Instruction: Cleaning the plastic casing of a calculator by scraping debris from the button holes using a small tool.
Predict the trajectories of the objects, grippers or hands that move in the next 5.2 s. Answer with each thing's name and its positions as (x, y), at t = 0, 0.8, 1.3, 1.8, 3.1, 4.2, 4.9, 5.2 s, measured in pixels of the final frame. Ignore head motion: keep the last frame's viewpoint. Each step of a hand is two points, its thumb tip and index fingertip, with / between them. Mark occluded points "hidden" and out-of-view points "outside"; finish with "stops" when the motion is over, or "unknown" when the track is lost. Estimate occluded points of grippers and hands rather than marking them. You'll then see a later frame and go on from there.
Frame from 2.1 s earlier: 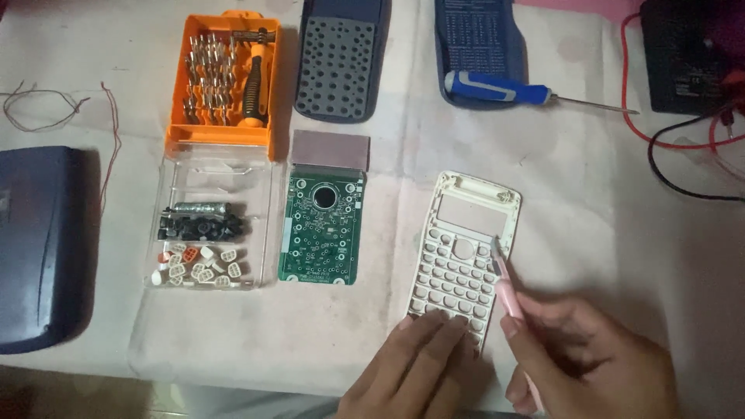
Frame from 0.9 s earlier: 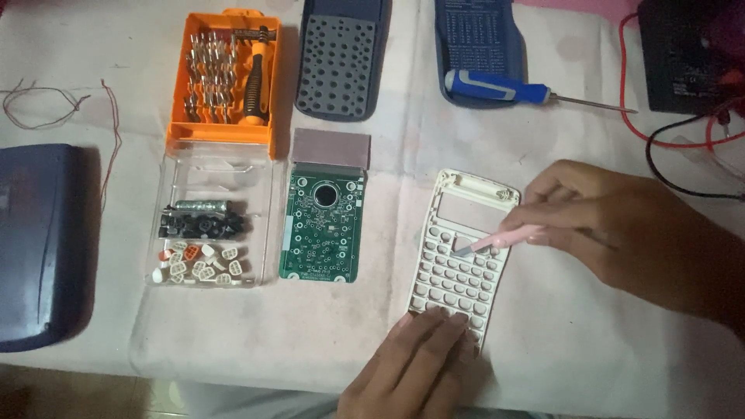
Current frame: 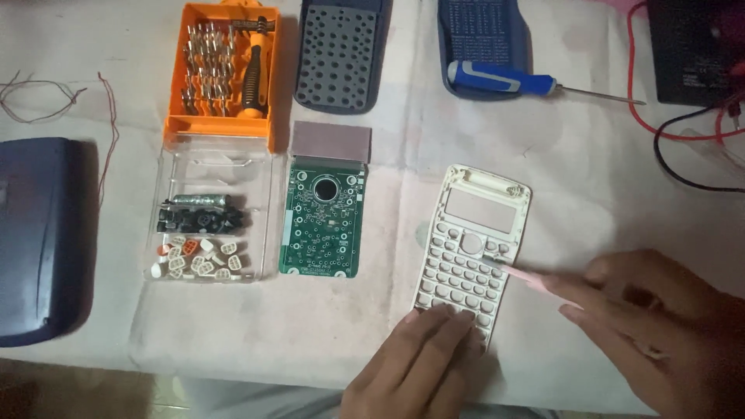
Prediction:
pink craft knife: (559, 291) (546, 277) (546, 274) (499, 257) (496, 266) (499, 278) (468, 278) (467, 291)
left hand: (470, 341)/(475, 342) (471, 343)/(474, 343) (476, 344)/(477, 343) (476, 345)/(478, 339) (480, 341)/(475, 339) (472, 338)/(479, 338) (452, 351)/(460, 360) (454, 353)/(466, 351)
right hand: (572, 304)/(548, 274) (536, 279)/(534, 262) (539, 278)/(540, 261) (498, 263)/(491, 244) (492, 272)/(486, 245) (494, 281)/(490, 259) (464, 283)/(467, 284) (458, 300)/(462, 300)

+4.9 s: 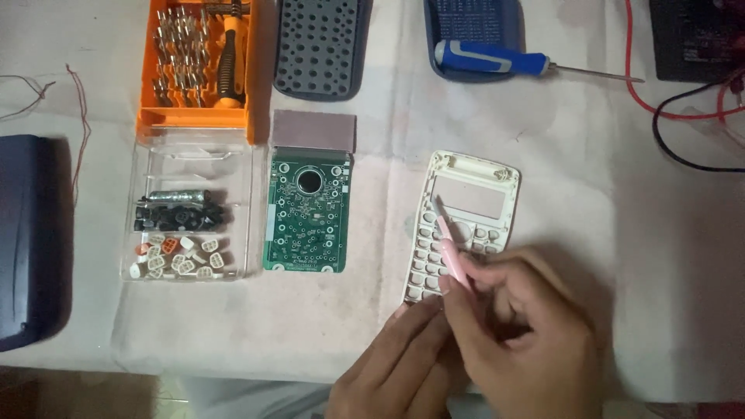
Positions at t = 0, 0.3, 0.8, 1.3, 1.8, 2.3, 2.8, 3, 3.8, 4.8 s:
pink craft knife: (459, 270) (458, 283) (483, 322) (520, 303) (525, 299) (533, 292) (526, 299) (512, 335) (528, 326) (605, 255)
left hand: (442, 346)/(451, 354) (445, 348)/(457, 345) (449, 354)/(463, 330) (455, 352)/(464, 338) (457, 346)/(462, 334) (459, 347)/(464, 334) (460, 346)/(461, 335) (451, 352)/(462, 334) (447, 358)/(464, 339) (445, 376)/(457, 364)
right hand: (455, 275)/(458, 275) (449, 292)/(453, 293) (485, 328)/(472, 323) (512, 302)/(520, 296) (506, 302)/(518, 293) (517, 290)/(526, 290) (506, 319)/(519, 304) (504, 330)/(515, 324) (510, 325)/(525, 316) (614, 265)/(585, 270)

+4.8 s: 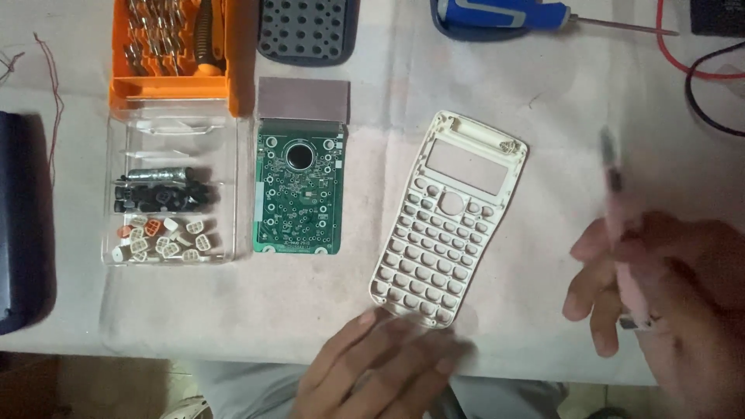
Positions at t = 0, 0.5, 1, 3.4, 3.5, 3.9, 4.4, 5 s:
pink craft knife: (624, 233) (593, 200) (526, 198) (538, 240) (546, 268) (482, 355) (462, 362) (457, 360)
white calculator front casing: (447, 219) (449, 215) (448, 212) (437, 203) (437, 203) (425, 208) stops
left hand: (441, 366)/(455, 353) (445, 354)/(430, 310) (440, 340)/(428, 308) unknown
right hand: (633, 244)/(599, 250) (590, 195)/(559, 176) (470, 208)/(467, 202) (480, 254)/(476, 249) (476, 270)/(471, 263) (443, 358)/(447, 329) (430, 361)/(433, 334) (419, 351)/(420, 325)

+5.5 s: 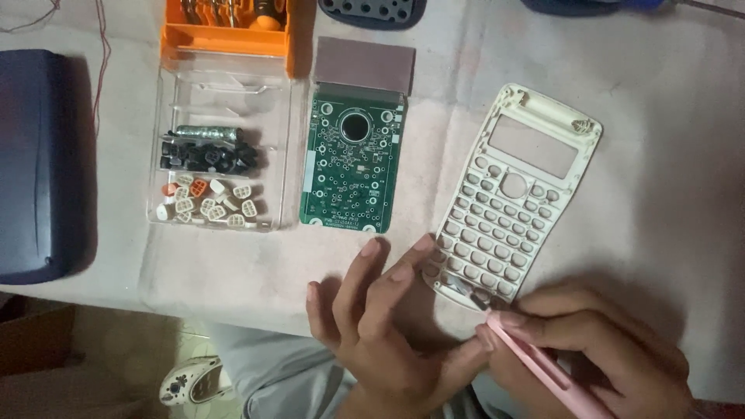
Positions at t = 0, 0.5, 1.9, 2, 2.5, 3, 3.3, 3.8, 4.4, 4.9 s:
pink craft knife: (538, 363) (537, 367) (560, 379) (565, 382) (562, 370) (566, 368) (577, 353) (582, 350) (588, 352) (687, 307)
white calculator front casing: (509, 200) (511, 200) (516, 192) (516, 192) (520, 192) (519, 194) (520, 193) (547, 205) (547, 198) (554, 197)
left hand: (493, 327)/(407, 270) (499, 323)/(412, 271) (473, 332)/(449, 282) (471, 329)/(448, 281) (463, 331)/(443, 286) (461, 332)/(443, 286) (462, 330)/(442, 286) (475, 334)/(459, 288) (487, 327)/(485, 284) (489, 327)/(486, 282)
right hand: (473, 336)/(496, 322) (475, 344)/(497, 321) (573, 407)/(539, 332) (576, 400)/(538, 334) (508, 368)/(510, 332) (488, 361)/(515, 318) (491, 323)/(519, 303) (505, 309)/(530, 311) (517, 333)/(542, 306) (615, 274)/(622, 298)

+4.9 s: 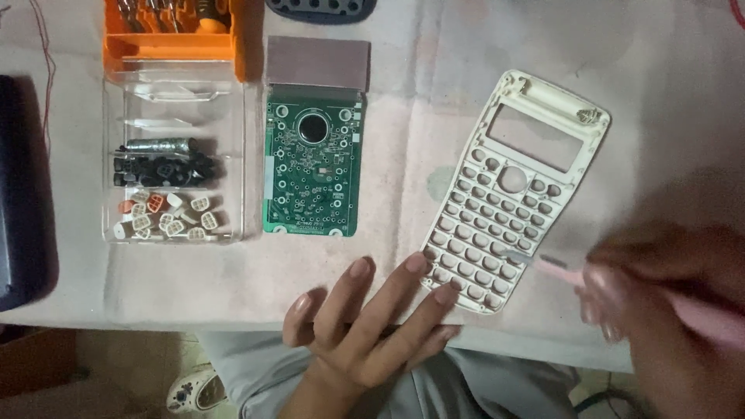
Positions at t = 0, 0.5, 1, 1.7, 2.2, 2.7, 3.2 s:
pink craft knife: (652, 299) (608, 262) (652, 279) (674, 285) (660, 274) (693, 277) (670, 256)
white calculator front casing: (509, 193) (507, 193) (518, 198) stops
right hand: (580, 268)/(587, 292) (500, 257)/(509, 242) (544, 281)/(567, 270) (555, 289)/(577, 287) (547, 282)/(587, 290) (575, 268)/(621, 278) (567, 246)/(586, 249)

